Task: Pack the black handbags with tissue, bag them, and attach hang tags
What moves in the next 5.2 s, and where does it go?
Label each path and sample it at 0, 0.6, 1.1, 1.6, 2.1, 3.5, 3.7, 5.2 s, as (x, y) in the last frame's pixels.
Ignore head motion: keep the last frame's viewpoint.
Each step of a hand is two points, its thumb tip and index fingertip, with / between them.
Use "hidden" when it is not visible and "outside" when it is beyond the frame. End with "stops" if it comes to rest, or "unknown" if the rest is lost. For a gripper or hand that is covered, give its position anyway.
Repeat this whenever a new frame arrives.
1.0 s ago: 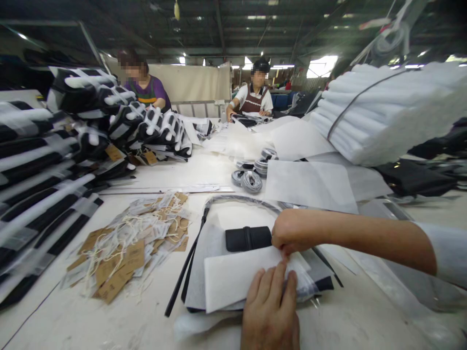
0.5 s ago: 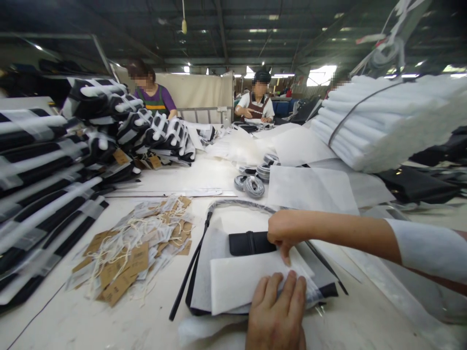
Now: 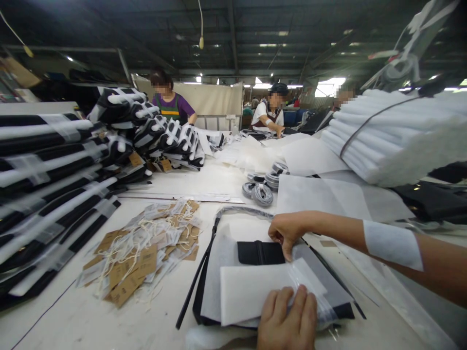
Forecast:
black handbag wrapped in tissue and foam: (266, 277) (266, 277) (266, 277) (266, 277) (267, 278) (268, 266) (276, 288) hidden
left hand: (309, 314)/(314, 295) (316, 320)/(315, 298) (313, 324)/(313, 295) (304, 332)/(314, 295) (256, 332)/(274, 302) (224, 320)/(233, 291) (237, 337)/(250, 309) unknown
right hand: (290, 263)/(282, 245) (281, 247)/(269, 231) (291, 268)/(263, 243) (286, 231)/(276, 233) (312, 325)/(298, 287) outside outside (373, 273)/(362, 263)

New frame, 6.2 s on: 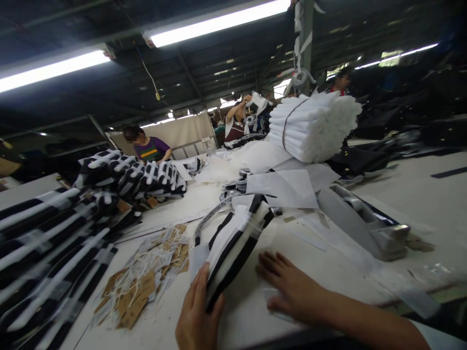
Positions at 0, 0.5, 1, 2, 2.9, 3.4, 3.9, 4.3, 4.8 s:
black handbag wrapped in tissue and foam: (232, 245) (233, 240) (232, 235) (258, 258) stops
translucent wrapping strip: (269, 248) (266, 284) (257, 292) (213, 248) (212, 234) (200, 231) (228, 284) (234, 294) (236, 288)
left hand: (212, 288)/(205, 265) (211, 284)/(206, 260) (212, 278)/(206, 253) (235, 309)/(242, 289) (242, 297)/(246, 287) (241, 299)/(245, 286) (239, 312)/(233, 289) (230, 315)/(230, 291) (232, 317)/(239, 291)
right hand: (268, 306)/(257, 267) (232, 274)/(224, 263) (266, 289)/(254, 274) (245, 321)/(239, 320) (206, 230)/(210, 230) (202, 242)/(199, 242) (238, 295)/(223, 306) (246, 313)/(231, 324) (227, 252)/(226, 253)

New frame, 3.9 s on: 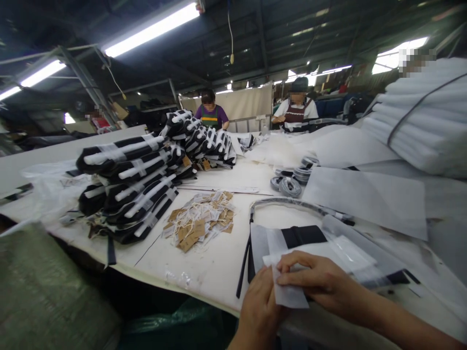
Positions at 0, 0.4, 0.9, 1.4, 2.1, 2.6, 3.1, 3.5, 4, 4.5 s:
translucent wrapping strip: (283, 267) (286, 279) (283, 274) (285, 283) (291, 325) outside outside outside outside outside
left hand: (289, 298)/(285, 274) (274, 293)/(282, 274) (279, 297)/(290, 279) (279, 295)/(292, 280) (270, 298)/(292, 279) (267, 300)/(293, 280) (268, 299)/(295, 283) (285, 303)/(293, 280) (281, 298)/(294, 283) (281, 298)/(295, 286)
right hand: (294, 284)/(276, 285) (302, 305)/(282, 304) (277, 236)/(274, 236) (274, 233)/(266, 226) outside/(287, 348) outside outside (304, 294)/(294, 282) (333, 327)/(305, 312) outside

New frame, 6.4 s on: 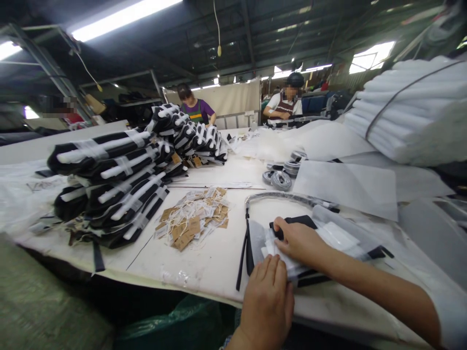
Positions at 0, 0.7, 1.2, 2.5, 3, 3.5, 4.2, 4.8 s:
translucent wrapping strip: (276, 250) (269, 248) (271, 245) (271, 247) (277, 249) (282, 261) (279, 257) (279, 257)
right hand: (279, 239)/(276, 231) outside unknown

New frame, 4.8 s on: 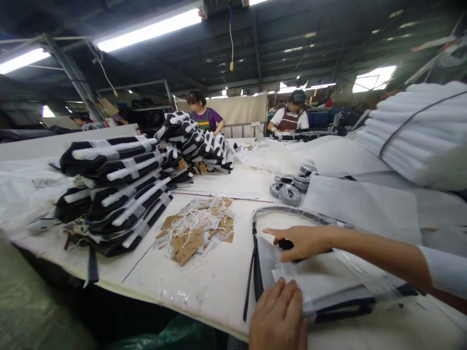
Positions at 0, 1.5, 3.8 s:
black handbag wrapped in tissue and foam: (325, 274) (318, 279) (354, 246)
coiled strap in plastic wrap: (290, 194) (290, 194) (291, 181)
left hand: (311, 317)/(305, 292) (256, 253)/(250, 242) (291, 165)/(291, 188)
right hand: (279, 261)/(264, 232) (364, 254)/(354, 243) (307, 170)/(308, 167)

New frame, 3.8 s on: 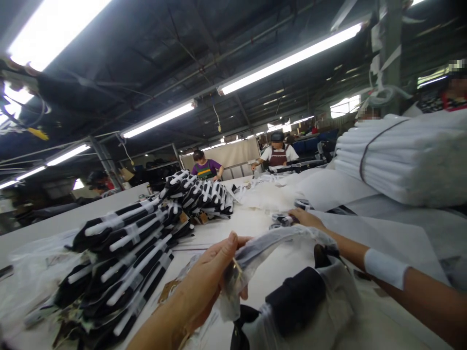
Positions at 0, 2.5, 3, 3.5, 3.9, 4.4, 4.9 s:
black handbag wrapped in tissue and foam: (303, 311) outside outside outside hidden hidden hidden
coiled strap in plastic wrap: (286, 220) (275, 248) (273, 235) (277, 252) (284, 254) (290, 253) (288, 255)
small brown paper strip: hidden hidden (394, 297) (396, 314) (343, 302) (326, 290) (325, 290)
left hand: (239, 232)/(256, 245) (277, 259)/(270, 238) (285, 239)/(270, 218) (293, 266)/(276, 239) (308, 276)/(287, 244) (335, 303)/(305, 261) (329, 296)/(293, 249)

